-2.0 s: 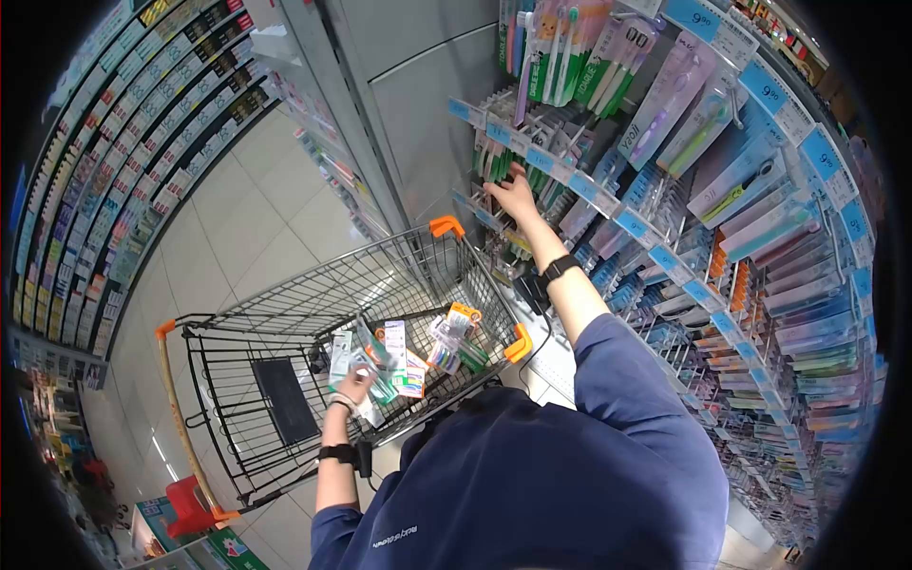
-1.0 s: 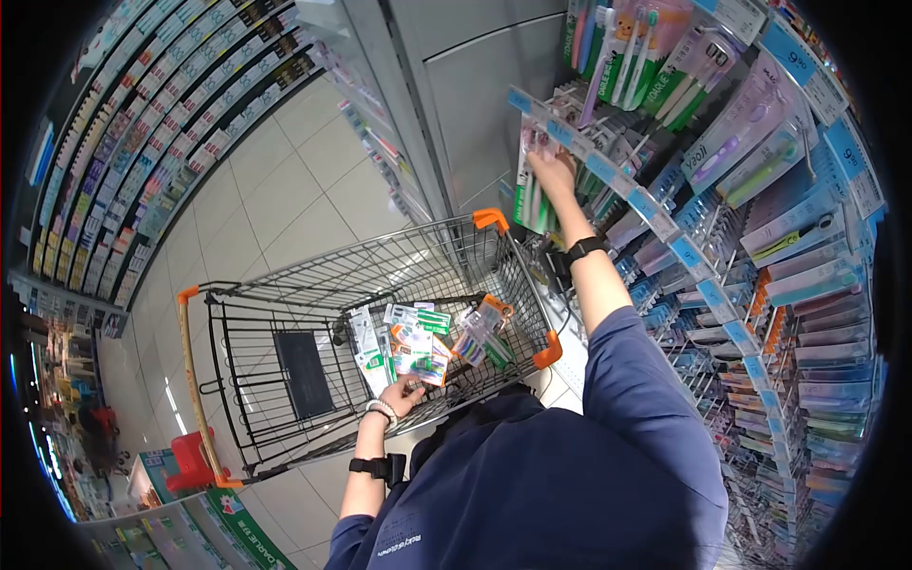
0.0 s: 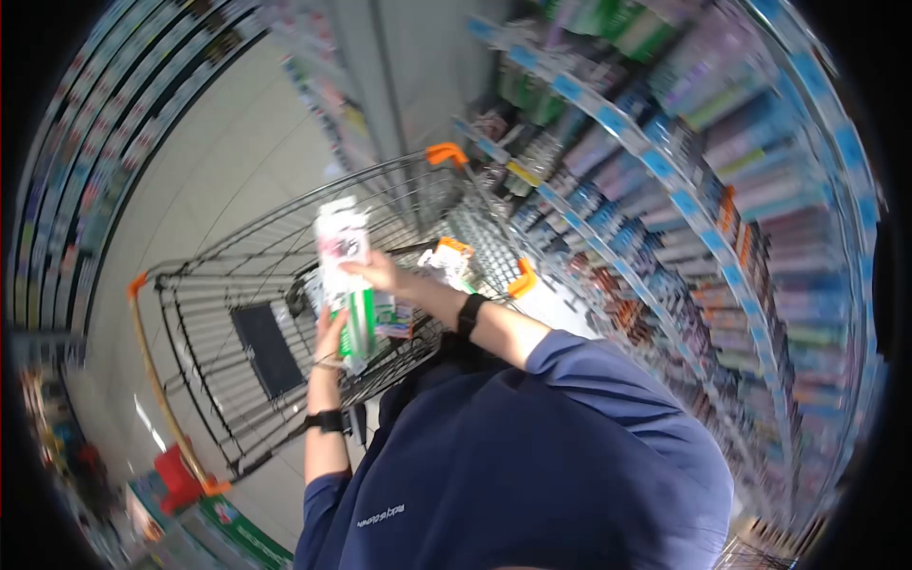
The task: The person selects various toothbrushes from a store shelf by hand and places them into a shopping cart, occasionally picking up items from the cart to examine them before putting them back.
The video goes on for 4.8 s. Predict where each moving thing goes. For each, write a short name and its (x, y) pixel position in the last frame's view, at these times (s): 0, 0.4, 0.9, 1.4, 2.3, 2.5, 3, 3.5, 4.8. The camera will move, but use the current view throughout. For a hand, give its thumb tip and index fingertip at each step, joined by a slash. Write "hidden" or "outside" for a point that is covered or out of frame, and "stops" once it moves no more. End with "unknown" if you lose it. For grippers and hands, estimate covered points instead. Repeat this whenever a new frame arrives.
wire shopping cart with orange corners: (328, 316) (328, 316) (328, 316) (392, 313) (430, 333) (444, 332) (510, 355) (510, 355) (451, 342)
green packs of pink toothbrushes: (346, 278) (328, 339) (379, 312) (374, 310) (374, 310) (374, 310) hidden hidden hidden
white toothbrush pack with orange top: hidden hidden hidden (695, 253) (678, 245) (690, 278) (699, 268) (680, 297) (466, 354)
left hand: (344, 310)/(335, 296) (333, 355)/(308, 342) (419, 332)/(420, 324) (438, 340)/(444, 353) (468, 382)/(461, 379) (488, 385)/(473, 365) (584, 354)/(582, 313) (609, 359)/(612, 313) (459, 365)/(452, 370)
right hand: (343, 267)/(335, 259) (463, 262)/(460, 254) (610, 323)/(606, 315) (673, 284)/(696, 279) (673, 241)/(687, 233) (687, 262)/(692, 255) (694, 264)/(699, 259) (667, 309)/(674, 286) (630, 313)/(649, 301)

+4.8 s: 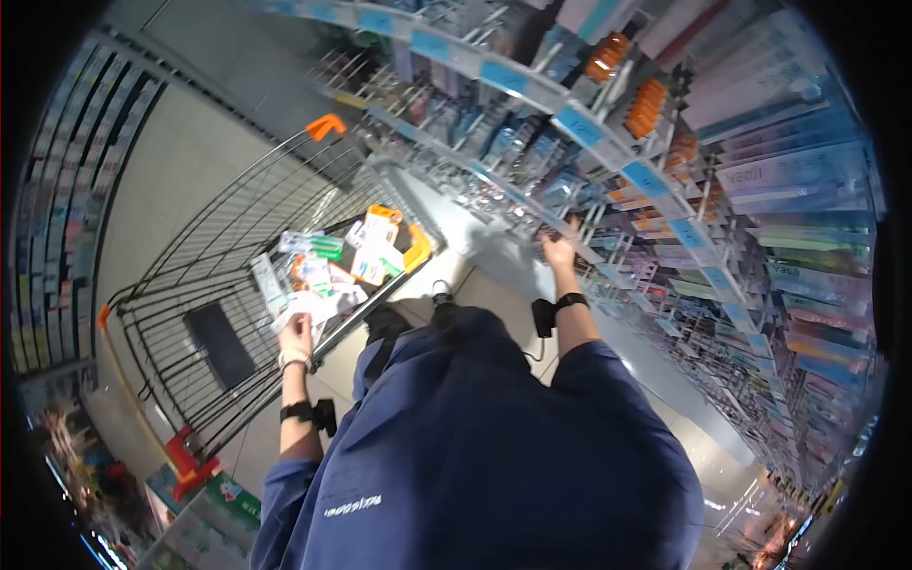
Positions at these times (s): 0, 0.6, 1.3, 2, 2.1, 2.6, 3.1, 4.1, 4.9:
wire shopping cart with orange corners: (268, 292) (271, 281) (264, 277) (260, 283) (258, 287) (218, 333) (229, 356) (284, 363) (350, 383)
white toothbrush pack with orange top: (314, 302) (318, 303) (317, 298) (313, 301) (312, 305) (283, 334) hidden hidden hidden
red and blue toothbrush packs: (561, 197) (557, 195) (546, 193) (505, 256) (499, 263) (355, 252) (345, 276) stops
blue packs of green toothbrushes: hidden hidden hidden hidden hidden hidden hidden (847, 283) (828, 244)
left hand: (306, 315)/(306, 321) (307, 316)/(307, 327) (308, 318)/(311, 327) (311, 317)/(312, 326) (312, 317)/(313, 326) (336, 340)/(330, 335) (340, 347)/(336, 337) (385, 390)/(376, 379) (414, 408)/(399, 399)
right hand: (539, 234)/(568, 218) (539, 207)/(573, 200) (546, 194)/(568, 192) (512, 260)/(522, 244) (507, 264)/(515, 251) (389, 234)/(380, 222) (343, 342)/(341, 330) (712, 360)/(759, 330) (810, 235)/(806, 215)

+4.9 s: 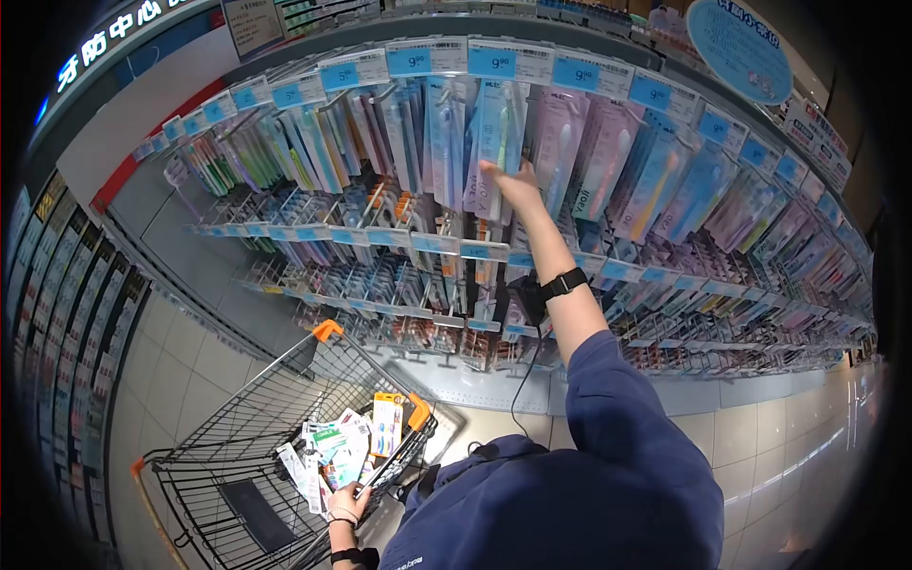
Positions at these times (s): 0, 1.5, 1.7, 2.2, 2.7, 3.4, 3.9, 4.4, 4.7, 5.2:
wire shopping cart with orange corners: (292, 453) (285, 456) (287, 453) (289, 455) (289, 457) (286, 460) (287, 457) (286, 471) (284, 467) (276, 468)
blue packs of green toothbrushes: (496, 150) (477, 193) (474, 192) (478, 195) (449, 172) (332, 335) (342, 459) stops
blue and lilac toothbrush packs: hidden hidden hidden hidden (503, 144) (503, 144) (503, 144) (496, 138) (495, 144) (400, 322)
left hand: (370, 490)/(359, 489) (368, 490)/(358, 488) (369, 489)/(359, 488) (368, 489)/(359, 488) (369, 489)/(359, 489) (369, 489)/(359, 488) (370, 489)/(360, 488) (370, 490)/(360, 489) (370, 489)/(360, 489) (379, 468)/(347, 431)
right hand: (481, 164)/(499, 156) (478, 208)/(466, 195) (470, 210)/(459, 198) (477, 218)/(481, 187) (453, 196)/(470, 169) (356, 362)/(361, 340) (387, 305)/(405, 260) (482, 130)/(490, 113) (484, 132)/(506, 115) (367, 352)/(372, 315)

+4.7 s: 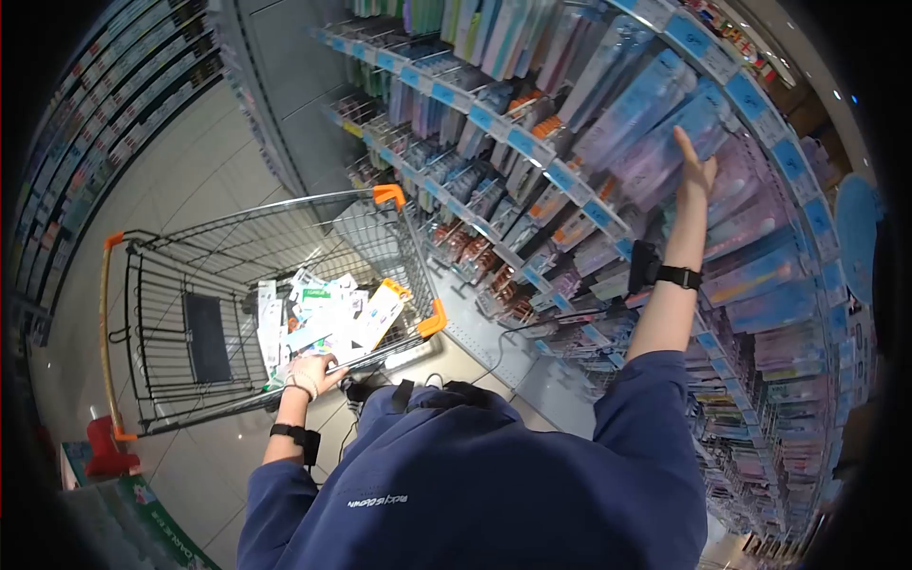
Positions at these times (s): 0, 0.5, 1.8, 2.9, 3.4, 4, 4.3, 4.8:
blue and lilac toothbrush packs: (675, 145) (508, 230) (334, 316) hidden hidden hidden hidden hidden
blue and pink toothbrush packs: (634, 111) (634, 111) (623, 106) (360, 245) (313, 324) (287, 336) stops
blue packs of dark toothbrushes: hidden (607, 80) (607, 80) (607, 80) (607, 80) (589, 76) (582, 84) (587, 64)
left hand: (345, 372)/(333, 366) (384, 359)/(371, 304) (350, 343)/(343, 346) (381, 318)/(366, 289) (296, 313)/(296, 317) (344, 340)/(337, 342) stops
right hand: (678, 130)/(696, 131) (503, 241)/(522, 208) (608, 118)/(623, 113) (378, 301)/(387, 258) (562, 159)/(591, 131) (574, 70)/(619, 73) (573, 68)/(596, 70) (561, 104)/(597, 92)

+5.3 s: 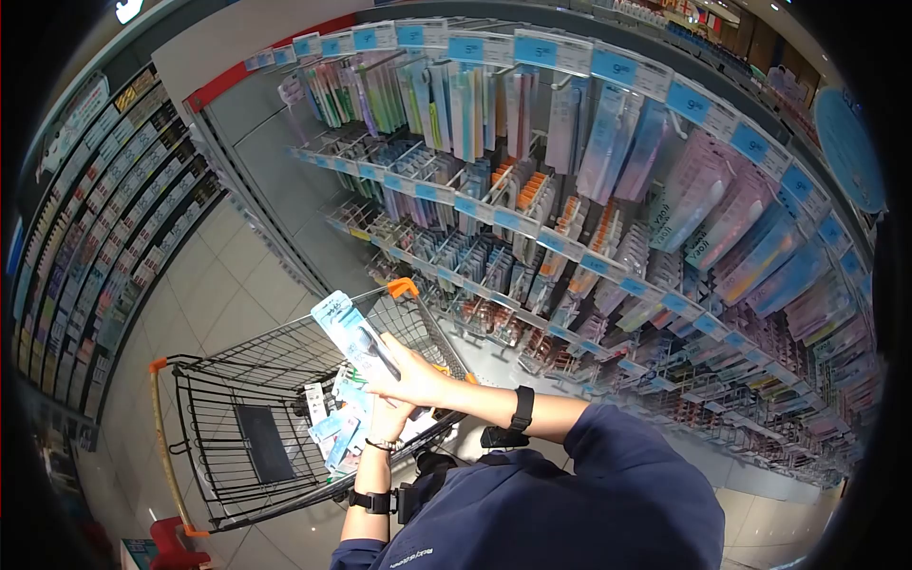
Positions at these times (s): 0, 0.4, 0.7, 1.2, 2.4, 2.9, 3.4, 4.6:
wire shopping cart with orange corners: (306, 406) (306, 406) (306, 406) (334, 386) (434, 495) (421, 485) (411, 482) (411, 483)
blue packs of dark toothbrushes: (356, 342) (334, 394) (363, 415) (363, 432) hidden hidden hidden hidden
pink and teal toothbrush packs: (688, 192) (688, 192) (688, 192) (688, 192) (669, 185) (663, 169) (653, 172) (436, 397)
pink and teal toothbrush pack: (730, 217) (730, 217) (730, 217) (730, 217) (730, 217) (730, 217) (730, 217) (696, 189)
left hand: (418, 398)/(398, 373) (340, 416)/(330, 417) (361, 435)/(347, 415) (391, 463)/(392, 451) (477, 514)/(466, 496) (475, 512)/(470, 495) (477, 513)/(464, 494) (496, 465)/(483, 449)
right hand: (371, 389)/(374, 336) (400, 341)/(404, 310) (454, 362)/(463, 346) (646, 301)/(675, 284) (684, 194)/(696, 188) (688, 181)/(687, 175) (684, 192)/(686, 185) (719, 223)/(745, 211)

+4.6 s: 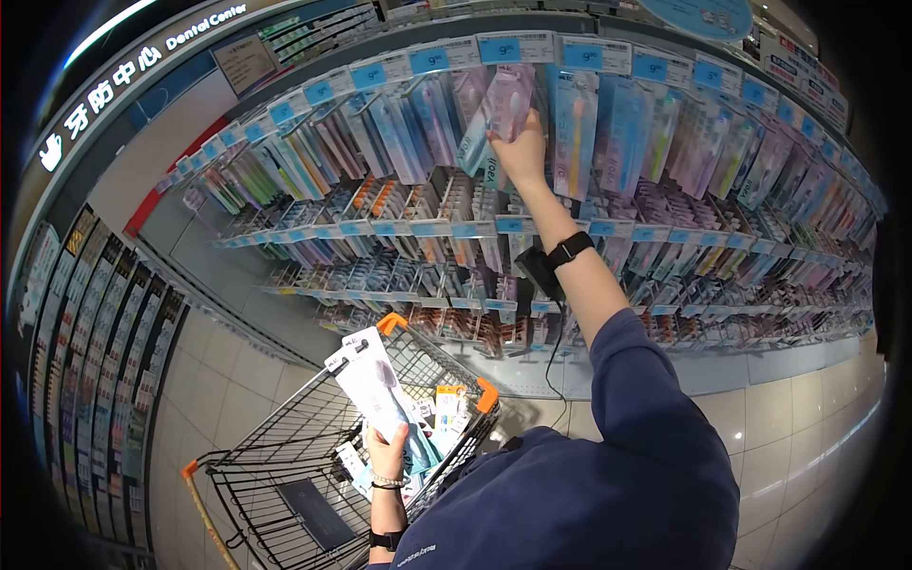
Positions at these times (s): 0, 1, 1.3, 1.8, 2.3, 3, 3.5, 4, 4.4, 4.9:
wire shopping cart with orange corners: (342, 463) (342, 463) (342, 463) (323, 493) (337, 467) (361, 447) stops
pink and teal toothbrush packs: (382, 399) (377, 400) (373, 432) (395, 446) (395, 446) (395, 446) (395, 446) (395, 446) (395, 446) hidden
pink and teal toothbrush pack: (506, 121) (429, 242) (414, 403) (418, 441) (418, 441) (418, 441) (418, 441) (418, 441) (418, 441) hidden
blue packs of blue toothbrushes: (623, 138) (623, 138) (623, 138) (623, 138) (623, 138) (623, 138) (612, 134) (668, 171) (643, 228) (443, 351)
left hand: (399, 425)/(387, 415) (399, 419)/(389, 409) (380, 427)/(382, 421) (413, 454)/(399, 450) (438, 477)/(436, 477) (432, 476)/(430, 476) (434, 476)/(430, 475) (435, 477)/(430, 476) (433, 477)/(428, 476) (480, 412)/(457, 377)
right hand: (491, 135)/(520, 109) (436, 256)/(431, 239) (398, 395)/(390, 382) (405, 428)/(398, 424) (442, 370)/(433, 368) (633, 160)/(651, 140) (601, 136)/(602, 125) (665, 165)/(663, 155) (657, 216)/(633, 206) (457, 361)/(452, 348)

